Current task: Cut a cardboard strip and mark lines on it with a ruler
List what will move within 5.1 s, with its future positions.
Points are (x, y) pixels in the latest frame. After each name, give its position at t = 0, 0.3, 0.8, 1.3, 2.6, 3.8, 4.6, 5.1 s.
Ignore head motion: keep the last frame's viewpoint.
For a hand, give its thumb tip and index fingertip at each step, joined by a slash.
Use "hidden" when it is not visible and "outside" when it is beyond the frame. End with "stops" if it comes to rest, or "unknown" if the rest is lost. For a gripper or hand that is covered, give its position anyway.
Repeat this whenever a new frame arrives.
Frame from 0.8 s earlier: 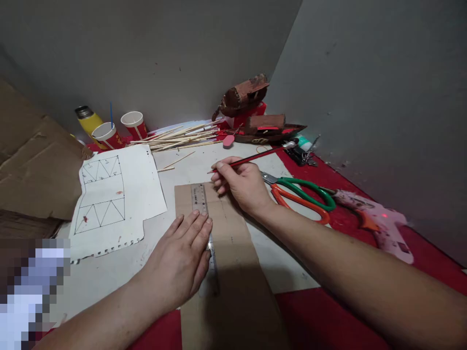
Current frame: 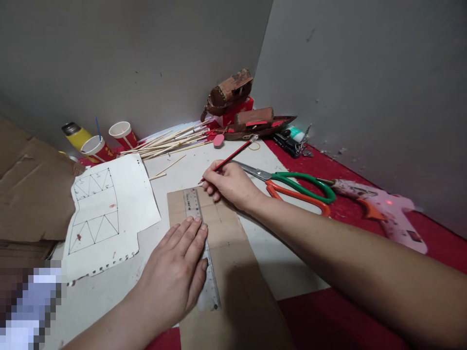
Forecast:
red pencil: (230, 158) (228, 158) (229, 157) (237, 150) (229, 157) (221, 162) (220, 164) (230, 158)
left hand: (202, 259)/(208, 228) (201, 260)/(207, 230) (201, 260)/(208, 229) (201, 259)/(208, 229) (203, 263)/(208, 229) (207, 269)/(208, 230) unknown
right hand: (204, 175)/(205, 178) (203, 176)/(206, 178) (203, 175)/(206, 177) (208, 167)/(210, 170) (205, 179)/(208, 178) (202, 184)/(202, 186) (203, 184)/(202, 187) (205, 178)/(207, 177)

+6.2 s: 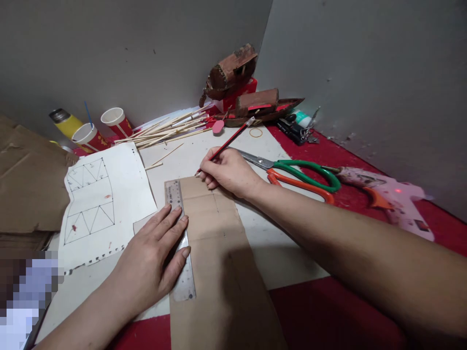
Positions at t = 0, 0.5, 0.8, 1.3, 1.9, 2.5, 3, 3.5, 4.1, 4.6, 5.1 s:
red pencil: (225, 145) (229, 145) (225, 147) (206, 160) (204, 164) (204, 164) (212, 160) (282, 175) (301, 212) (297, 344) outside
left hand: (184, 248)/(188, 217) (187, 255)/(189, 219) (186, 257)/(188, 220) (186, 257)/(188, 220) (185, 257)/(187, 219) (184, 256)/(187, 219) (185, 256)/(187, 219) (182, 256)/(184, 218) (183, 259)/(184, 219) (184, 259)/(184, 218) (180, 250)/(179, 213)
right hand: (200, 168)/(203, 166) (201, 168)/(204, 166) (198, 168)/(202, 168) (181, 176)/(184, 174) (184, 178)/(184, 181) (185, 178)/(187, 182) (183, 173)/(186, 174) (237, 159)/(231, 161) (255, 203)/(233, 185) (250, 348)/(230, 285) (264, 340)/(246, 311)

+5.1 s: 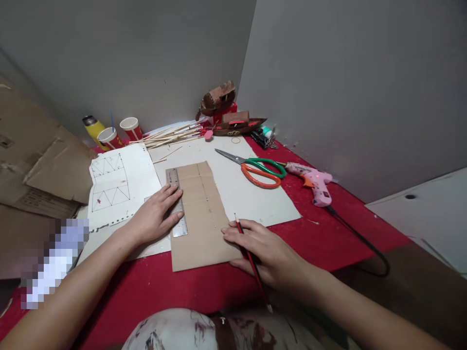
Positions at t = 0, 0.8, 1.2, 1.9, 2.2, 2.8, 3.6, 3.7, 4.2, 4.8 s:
clear plastic ruler: (176, 200) (175, 198) (175, 198) (175, 197) (174, 197) (176, 194) (202, 227) (200, 229) (193, 230) (188, 231)
red pencil: (251, 259) (282, 216) (240, 191) (246, 176) (250, 173) (253, 170) (263, 174) (261, 177) (254, 180) (253, 184)
left hand: (181, 213)/(181, 191) (180, 210)/(180, 189) (181, 211)/(180, 189) (175, 206)/(181, 189) (169, 199)/(185, 194) (168, 194)/(176, 195) (205, 238)/(206, 216) (201, 242)/(203, 220) (172, 246)/(179, 230) (162, 248)/(172, 232)
right hand: (233, 257)/(222, 238) (236, 195)/(221, 185) (205, 192)/(200, 201) (212, 180)/(211, 186) (215, 177)/(213, 184) (223, 170)/(218, 175) (229, 165)/(219, 171) (227, 167)/(218, 173) (227, 170)/(221, 173) (223, 174)/(217, 175)

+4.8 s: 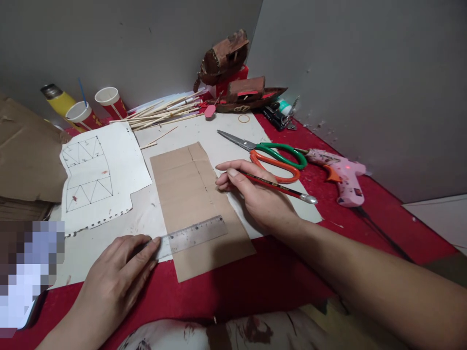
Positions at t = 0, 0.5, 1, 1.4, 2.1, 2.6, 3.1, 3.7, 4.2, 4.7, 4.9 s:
clear plastic ruler: (181, 240) (177, 242) (179, 239) (180, 237) (177, 226) (177, 229) (172, 233) (170, 231) (177, 230) (172, 230) (173, 232)
red pencil: (267, 185) (264, 187) (262, 185) (260, 179) (257, 182) (238, 186) (234, 194) (232, 195) (244, 201) (248, 181) (247, 182)
left hand: (148, 262)/(161, 243) (150, 261)/(162, 242) (149, 260)/(161, 240) (150, 260)/(161, 241) (152, 252)/(156, 230) (147, 255)/(155, 236) (147, 255)/(158, 240) (148, 253)/(159, 237) (142, 253)/(148, 236) (141, 259)/(153, 239) (143, 262)/(154, 241)
right hand: (227, 169)/(217, 170) (224, 172)/(216, 173) (224, 171)/(215, 173) (228, 165)/(217, 167) (230, 171)/(216, 170) (213, 182)/(203, 178) (210, 185)/(196, 181) (209, 188)/(196, 184) (211, 184)/(195, 176) (221, 169)/(209, 162) (222, 168)/(210, 162)

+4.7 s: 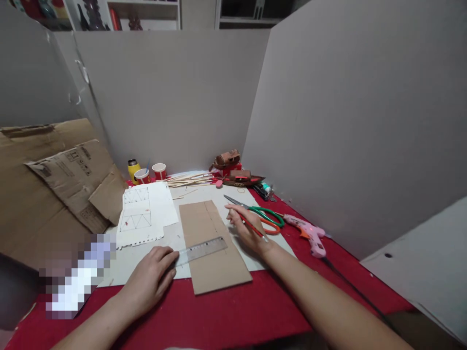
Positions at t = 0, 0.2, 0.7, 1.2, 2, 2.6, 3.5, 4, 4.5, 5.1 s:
clear plastic ruler: (197, 252) (197, 253) (197, 252) (195, 252) (203, 241) (222, 188) (204, 230) (235, 199) (234, 199) (256, 185)
red pencil: (247, 223) (247, 224) (242, 227) (244, 238) (249, 233) (275, 212) (243, 243) (250, 223) (250, 218) (271, 220)
marked cardboard piece: (210, 242) (210, 242) (210, 242) (210, 242) (210, 242) (210, 242) (210, 242) (210, 242) (215, 245) (204, 233)
left hand: (173, 269)/(182, 257) (174, 272)/(183, 259) (174, 270)/(184, 258) (173, 272)/(181, 259) (176, 258)/(179, 249) (173, 237)/(167, 221) (204, 216)/(199, 221) (168, 232)/(166, 227) (190, 230)/(187, 230) (189, 216)/(187, 213)
right hand: (231, 213)/(224, 209) (232, 213)/(225, 210) (229, 218)/(222, 215) (227, 226)/(218, 222) (224, 225)/(221, 225) (249, 202)/(249, 206) (221, 247)/(220, 218) (236, 214)/(235, 215) (235, 211)/(236, 222) (245, 206)/(247, 206)

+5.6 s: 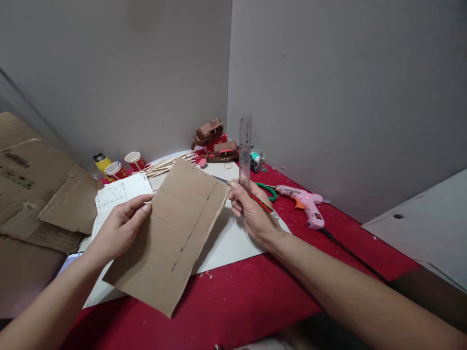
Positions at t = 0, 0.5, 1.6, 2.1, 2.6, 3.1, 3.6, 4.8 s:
clear plastic ruler: (245, 157) (247, 156) (263, 146) (248, 158) (216, 173) (182, 241) (184, 241) (179, 242)
red pencil: (258, 201) (262, 195) (284, 193) (266, 193) (244, 198) (218, 247) (235, 233) (231, 243)
marked cardboard piece: (172, 233) (183, 217) (179, 205) (192, 219) (193, 239) (196, 243) stops
left hand: (158, 209)/(156, 201) (126, 171)/(131, 166) (144, 226)/(139, 213) (164, 265)/(168, 246) (174, 266)/(177, 257) (160, 276)/(169, 252) (184, 279)/(186, 239) (183, 287)/(183, 250)
right hand: (231, 182)/(230, 185) (231, 180)/(234, 185) (247, 170)/(242, 182) (227, 186)/(233, 185) (218, 191)/(222, 188) (202, 247)/(198, 237) (214, 228)/(208, 225) (215, 235)/(205, 234)

